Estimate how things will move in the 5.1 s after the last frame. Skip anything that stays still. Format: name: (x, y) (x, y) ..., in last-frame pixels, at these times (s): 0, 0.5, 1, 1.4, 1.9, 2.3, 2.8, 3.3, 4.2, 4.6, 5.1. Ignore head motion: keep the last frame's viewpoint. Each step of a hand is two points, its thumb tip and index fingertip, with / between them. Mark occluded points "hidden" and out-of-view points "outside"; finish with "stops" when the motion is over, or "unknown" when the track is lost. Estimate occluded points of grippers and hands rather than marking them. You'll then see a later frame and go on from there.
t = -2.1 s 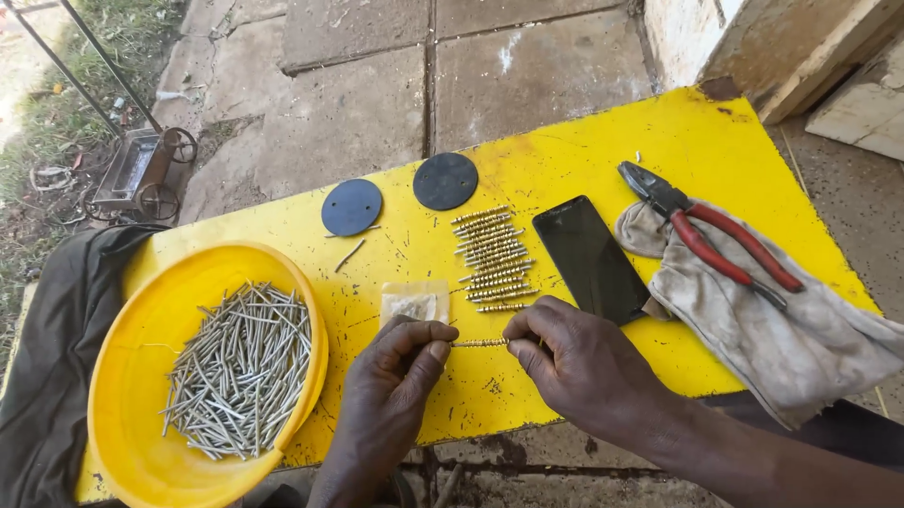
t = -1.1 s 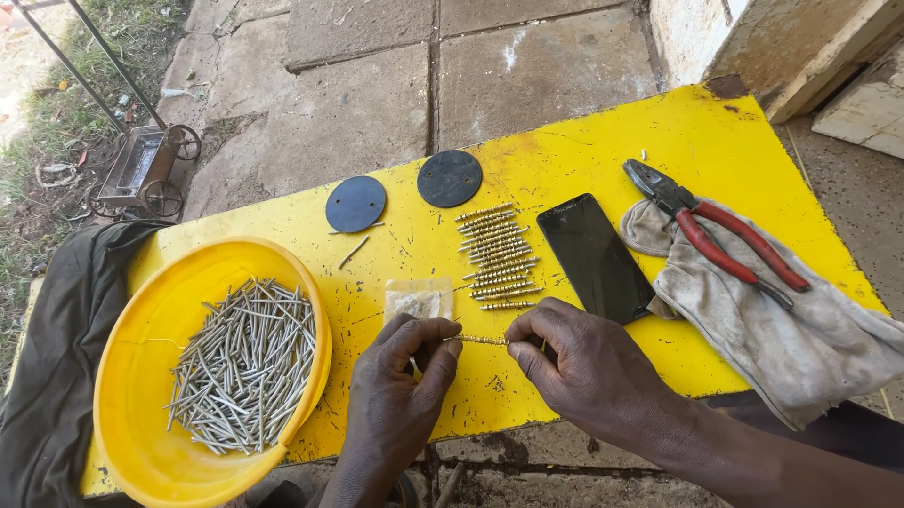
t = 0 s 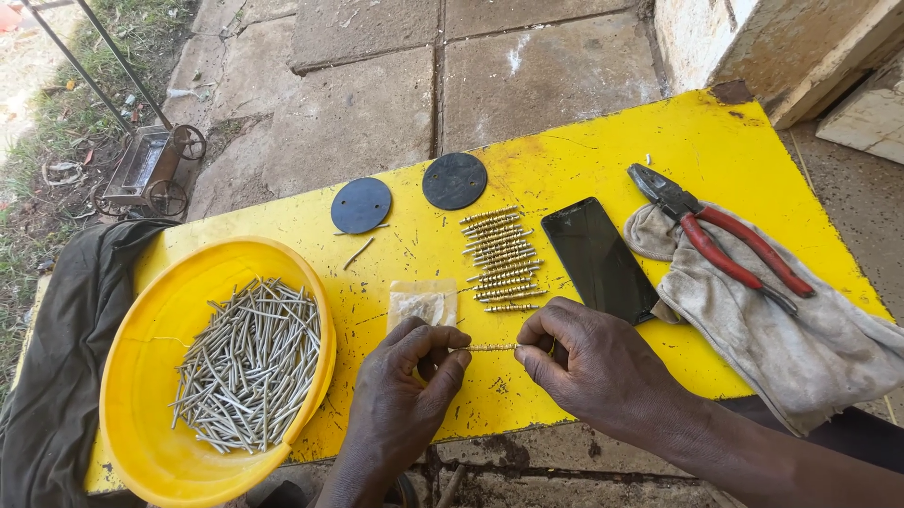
gold-beaded metal rod: (492, 347) (495, 348) (491, 350) (487, 346) (485, 350) (485, 350) (485, 347) (487, 344) (507, 341) (519, 332) (518, 328)
left hand: (465, 353)/(467, 346) (470, 354)/(469, 351) (466, 357)/(467, 348) (427, 339)/(430, 324) (437, 346)/(431, 323) (432, 342)/(436, 328) (445, 341)/(450, 337) (457, 350)/(462, 341) (478, 353)/(480, 348) (491, 339)/(490, 337) (491, 333)/(488, 334)
right hand: (523, 353)/(527, 351) (527, 355)/(528, 353) (524, 355)/(526, 357) (520, 355)/(522, 352) (519, 358)/(522, 358) (522, 357)/(524, 358) (518, 353)/(523, 352) (519, 353)/(525, 352) (538, 341)/(541, 336) (549, 332)/(549, 327) (545, 329)/(543, 314)

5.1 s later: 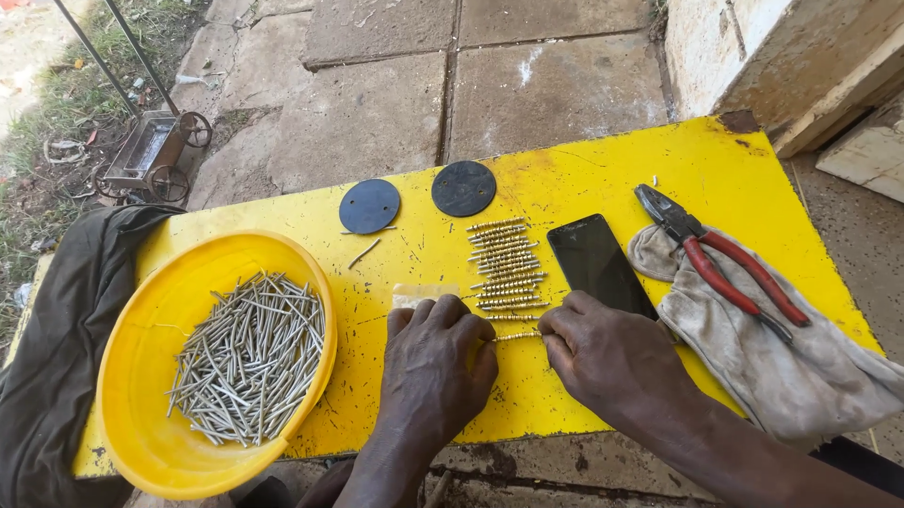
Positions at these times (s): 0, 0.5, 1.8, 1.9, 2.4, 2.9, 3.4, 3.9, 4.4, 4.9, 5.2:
gold-beaded metal rod: (517, 337) (520, 338) (516, 321) (517, 318) (517, 312) (515, 308) (515, 309) (509, 312) stops
left hand: (491, 341)/(487, 342) (491, 343)/(485, 344) (495, 330)/(483, 327) (496, 328)/(485, 324) (497, 322)/(485, 321) (496, 317)/(486, 315) (497, 319)/(484, 318) (462, 303)/(460, 287) (448, 334)/(427, 308) (440, 317)/(432, 305) (457, 328)/(456, 311)
right hand: (543, 341)/(542, 326) (550, 342)/(556, 332) (541, 325)/(552, 315) (540, 322)/(551, 312) (539, 316)/(550, 309) (535, 312)/(550, 309) (535, 317)/(552, 312) (529, 321)/(548, 315) (503, 340)/(518, 339) (498, 348)/(512, 343) (499, 350)/(510, 345)

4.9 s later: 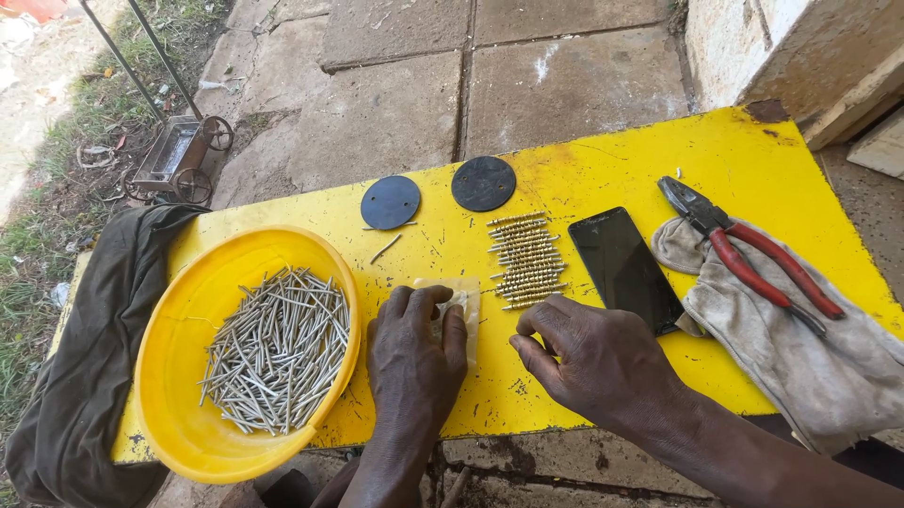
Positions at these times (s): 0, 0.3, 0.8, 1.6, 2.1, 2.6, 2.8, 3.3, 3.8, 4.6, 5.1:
left hand: (457, 309)/(449, 297) (475, 319)/(473, 302) (286, 330)/(291, 315) (322, 333)/(323, 325) (278, 335)/(297, 320) (284, 355)/(320, 350) (268, 339)/(300, 319) (293, 338)/(298, 330) (308, 333)/(303, 340) (287, 324)/(298, 332) (279, 327)/(289, 330)
right hand: (516, 340)/(529, 334) (516, 342)/(527, 337) (503, 360)/(516, 361) (500, 369)/(514, 365) (503, 369)/(514, 368) (497, 379)/(507, 372) stops

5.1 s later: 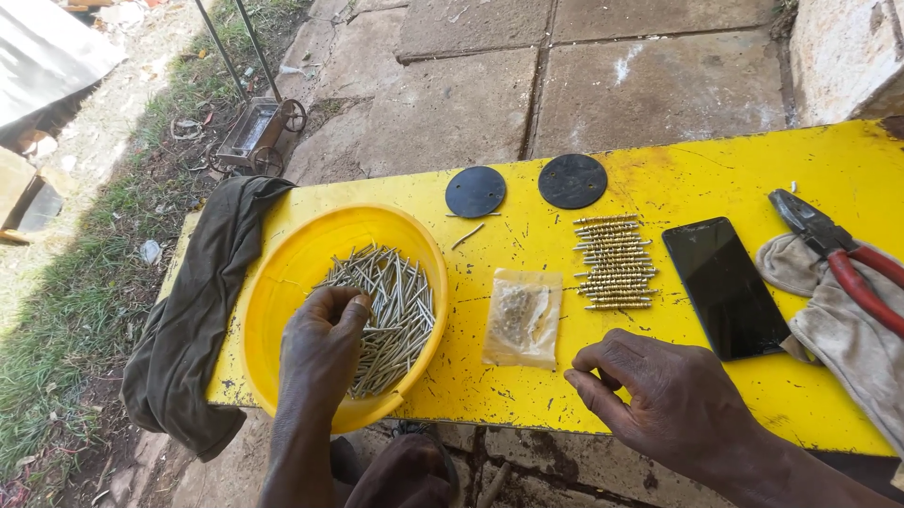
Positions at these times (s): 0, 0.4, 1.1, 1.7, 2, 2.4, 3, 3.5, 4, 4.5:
plain silver metal rod: hidden hidden hidden hidden hidden (318, 266) (599, 322) (606, 335) (571, 340) (567, 352)
left hand: (364, 299)/(370, 303) (362, 317)/(368, 319) (360, 309)/(366, 315) (361, 315)/(368, 317) (361, 309)/(368, 311) (326, 291)/(315, 266) (551, 340)/(573, 339) (586, 358)/(580, 338) (545, 326)/(544, 309) (352, 298)/(352, 284)
right hand: (570, 376)/(583, 375) (574, 377)/(585, 375) (576, 373)/(584, 366) (577, 372)/(588, 369) (577, 371)/(587, 367) (579, 369)/(588, 365) (616, 336)/(607, 293) (598, 351)/(583, 342) (581, 365)/(570, 336) (582, 382)/(573, 357)

